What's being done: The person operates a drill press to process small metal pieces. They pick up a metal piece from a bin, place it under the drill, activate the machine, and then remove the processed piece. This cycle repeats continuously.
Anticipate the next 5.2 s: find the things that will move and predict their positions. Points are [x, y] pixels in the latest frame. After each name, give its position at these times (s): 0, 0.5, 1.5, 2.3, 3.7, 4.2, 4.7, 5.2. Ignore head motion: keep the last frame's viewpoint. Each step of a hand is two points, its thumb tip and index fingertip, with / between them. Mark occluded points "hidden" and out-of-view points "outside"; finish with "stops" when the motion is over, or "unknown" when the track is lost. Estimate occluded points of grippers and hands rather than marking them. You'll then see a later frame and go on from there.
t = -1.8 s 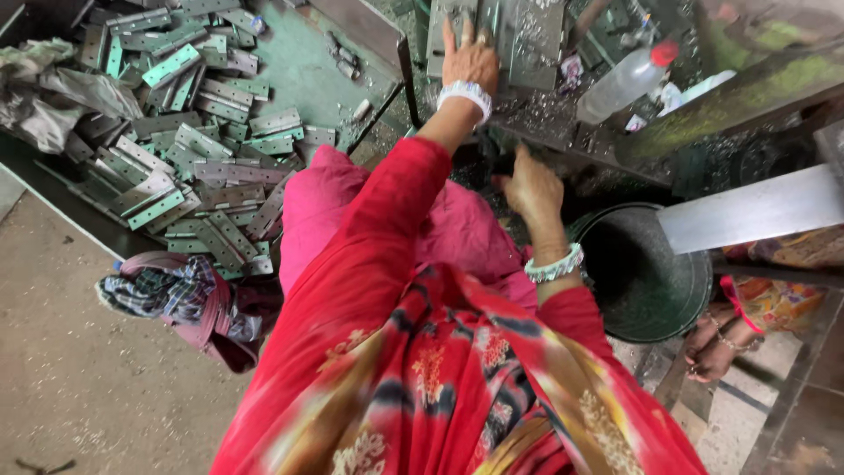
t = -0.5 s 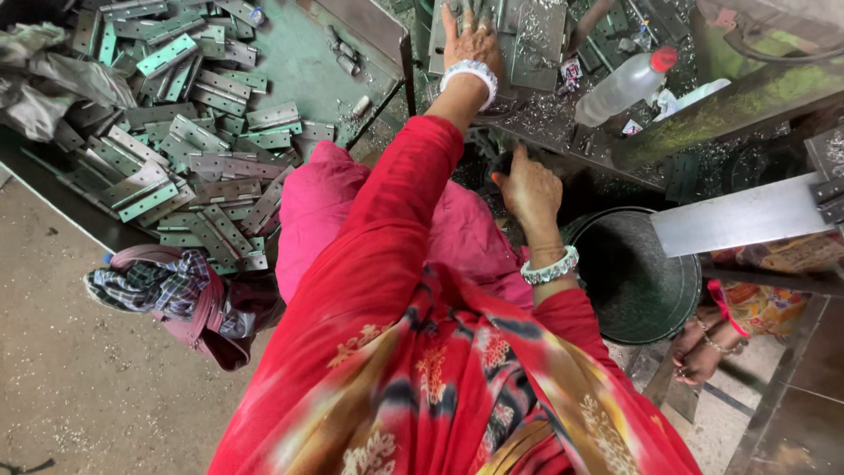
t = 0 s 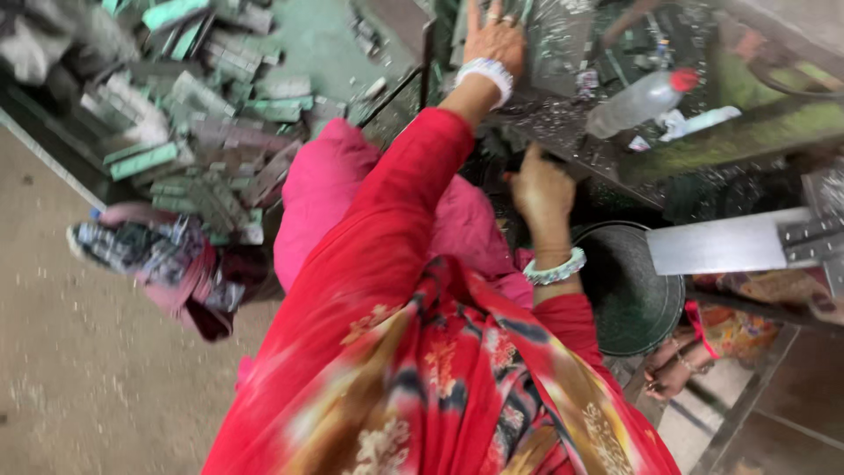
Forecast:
bent metal lever with dark grip: [512, 156] [518, 162] [515, 162] [511, 182] [509, 178] [522, 149] [522, 149] [525, 140]
steel hinge with holes: [283, 87] [357, 84] [525, 78] [535, 46] [533, 22] outside [559, 9] [577, 10]
left hand: [519, 40]/[526, 15] [307, 81]/[298, 60] [514, 100]/[507, 85] [523, 78]/[517, 61] [515, 58]/[527, 28] [540, 31]/[544, 5] [535, 65]/[533, 38] [559, 35]/[565, 14]
right hand: [509, 182]/[536, 162] [509, 179]/[536, 156] [508, 183]/[534, 154] [498, 194]/[524, 175] [500, 193]/[525, 179] [515, 170]/[544, 156] [520, 174]/[545, 159] [531, 153]/[542, 146]

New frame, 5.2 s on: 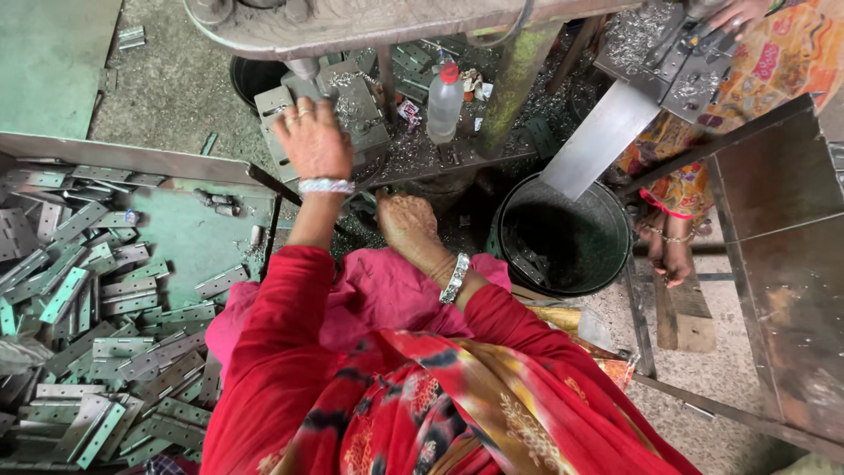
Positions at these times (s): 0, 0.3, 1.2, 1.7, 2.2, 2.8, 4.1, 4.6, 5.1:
bent metal lever with dark grip: [368, 205] [364, 204] [382, 227] [379, 221] [374, 204] [380, 229] [384, 230] [391, 239] [387, 240]
steel hinge with holes: [320, 106] [325, 130] [324, 141] [321, 141] [317, 112] [303, 122] [317, 137] [318, 131] [308, 124]
left hand: [331, 123]/[321, 110] [341, 149]/[311, 125] [328, 166]/[320, 148] [325, 168]/[319, 158] [327, 141]/[317, 131] [322, 157]/[309, 143] [335, 173]/[320, 161] [331, 158]/[318, 138] [326, 159]/[314, 143]
right hand: [380, 209]/[384, 198] [383, 207]/[384, 195] [385, 250]/[393, 209] [386, 240]/[396, 214] [385, 230]/[397, 207] [381, 238]/[392, 216] [386, 245]/[399, 225] stops

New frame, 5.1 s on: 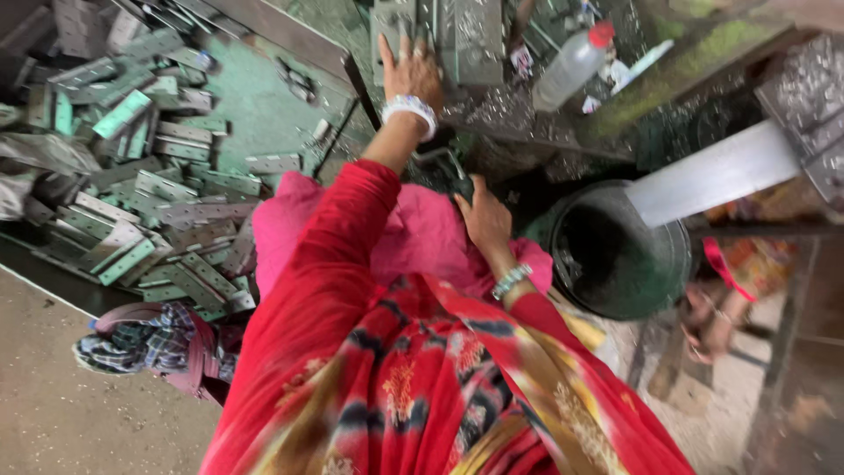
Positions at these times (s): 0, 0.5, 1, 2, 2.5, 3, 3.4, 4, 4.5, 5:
bent metal lever with dark grip: [463, 186] [465, 187] [447, 167] [460, 149] [463, 136] hidden hidden hidden [448, 149] [450, 168]
steel hinge with holes: [273, 164] [273, 164] [273, 164] [287, 143] [325, 104] [464, 120] [446, 125] [421, 118] [432, 77] [433, 60]
left hand: [438, 75]/[431, 52] [433, 51]/[430, 19] [232, 190]/[216, 162] [281, 146]/[275, 144] [323, 111]/[325, 107] [462, 134]/[460, 113] [443, 128]/[433, 113] [403, 122]/[403, 113] [431, 107]/[422, 90] [428, 90]/[422, 71]
right hand: [458, 193]/[477, 176] [455, 196]/[472, 177] [445, 175]/[461, 153] [457, 166]/[481, 148] [453, 161]/[482, 123] [461, 159]/[489, 110] [459, 150]/[468, 121] [473, 136]/[482, 112] [445, 166]/[468, 138] [450, 192]/[472, 150]

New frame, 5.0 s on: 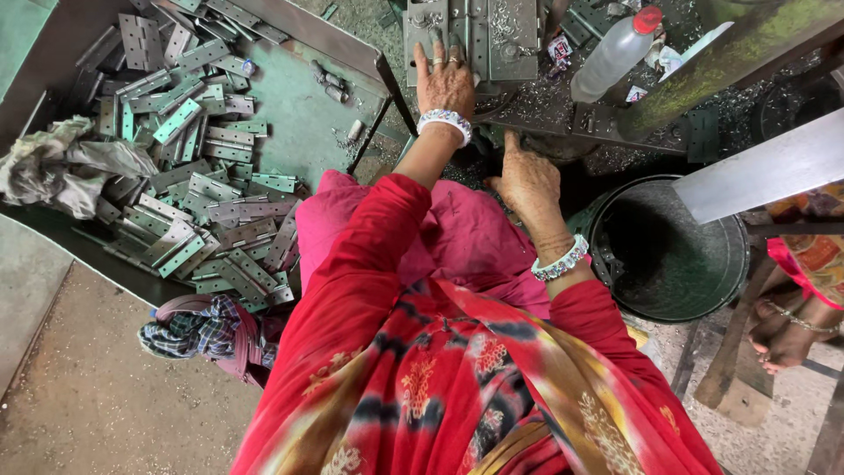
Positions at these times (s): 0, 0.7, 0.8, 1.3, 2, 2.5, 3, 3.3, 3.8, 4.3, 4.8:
bent metal lever with dark grip: [491, 161] [498, 161] [499, 167] [499, 163] [492, 130] [484, 142] [480, 144] [494, 181] [491, 174] [492, 182] [485, 171]
steel hinge with holes: [471, 47] outside outside outside [469, 26] [465, 8] [466, 46] [462, 31] [461, 32] [462, 36] [455, 27]
left hand: [466, 80]/[459, 60] [466, 50]/[463, 25] [470, 47]/[460, 21] [463, 40]/[456, 10] [463, 81]/[456, 51] [471, 45]/[471, 26] [479, 78]/[458, 61] [474, 65]/[458, 44] [457, 65]/[453, 54] [458, 70]/[455, 57] [461, 70]/[448, 38]
right hand: [490, 186]/[513, 141] [488, 180]/[517, 158] [489, 180]/[520, 159] [487, 180]/[517, 157] [485, 146]/[509, 130] [484, 148]/[504, 139] [485, 160]/[508, 140] [482, 184]/[507, 161] [483, 186]/[506, 164] [485, 189]/[504, 171] [477, 180]/[499, 158]

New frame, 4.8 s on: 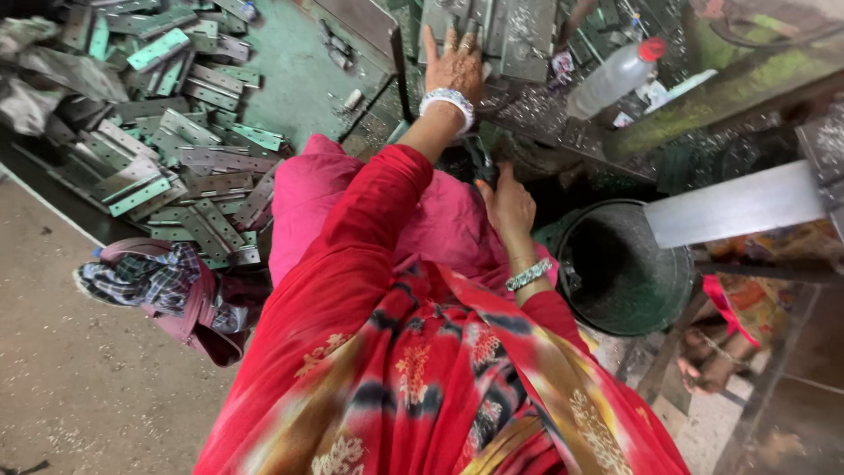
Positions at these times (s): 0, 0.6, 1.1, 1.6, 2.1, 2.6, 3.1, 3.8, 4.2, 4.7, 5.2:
bent metal lever with dark grip: [485, 173] [492, 160] [491, 168] [489, 182] [484, 189] [475, 165] [482, 145] [490, 132] [492, 134] [496, 134] [483, 141]
steel hinge with holes: [488, 26] [487, 28] [491, 17] [497, 17] outside hidden hidden hidden hidden hidden hidden
left hand: [484, 70]/[477, 36] [486, 62]/[482, 34] [483, 59]/[482, 34] [491, 61]/[488, 25] [485, 48]/[489, 6] [435, 96]/[434, 75] [227, 141]/[224, 137] [271, 171]/[271, 152] [273, 165]/[273, 149] [277, 163]/[275, 153] [272, 169]/[271, 159]
right hand: [476, 180]/[500, 164] [484, 179]/[510, 163] [480, 182]/[503, 168] [483, 186]/[506, 172] [481, 191]/[502, 173] [471, 177]/[493, 156] [483, 152]/[506, 143] [493, 145]/[518, 130] [493, 151]/[517, 134] [495, 152]/[519, 139] [485, 154]/[507, 145]

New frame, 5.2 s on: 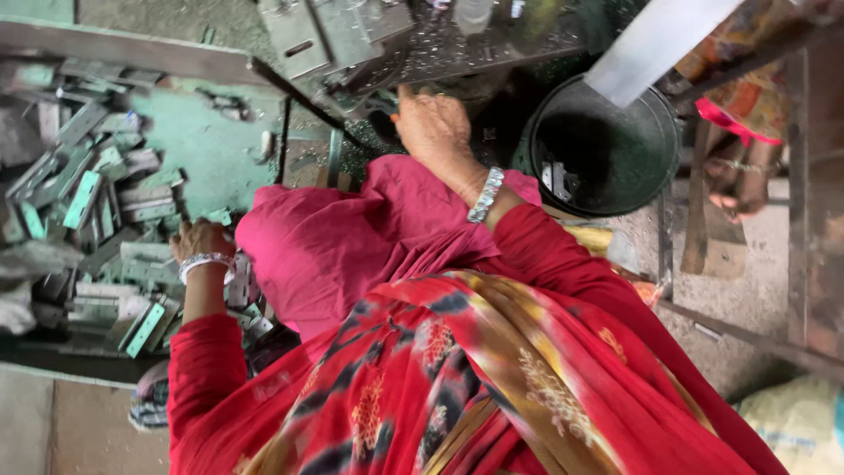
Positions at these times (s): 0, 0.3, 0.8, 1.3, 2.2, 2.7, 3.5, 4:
bent metal lever with dark grip: [386, 106] [378, 105] [383, 107] [383, 104] [384, 108] [392, 120] [405, 144] [413, 145]
steel hinge with holes: hidden hidden [177, 187] [220, 183] [329, 17] [325, 8] [326, 10] outside
left hand: [227, 238]/[222, 229] [204, 220]/[186, 224] [150, 181]/[149, 193] [231, 184]/[189, 178] [356, 71]/[343, 34] [342, 39]/[331, 29] [341, 32]/[315, 7] [340, 40]/[324, 12]
right hand: [395, 116]/[411, 95] [383, 117]/[402, 100] [392, 114]/[408, 93] [388, 116]/[406, 93] [388, 126]/[403, 94] [396, 145]/[400, 82] [403, 160]/[416, 128] [406, 157]/[420, 127]

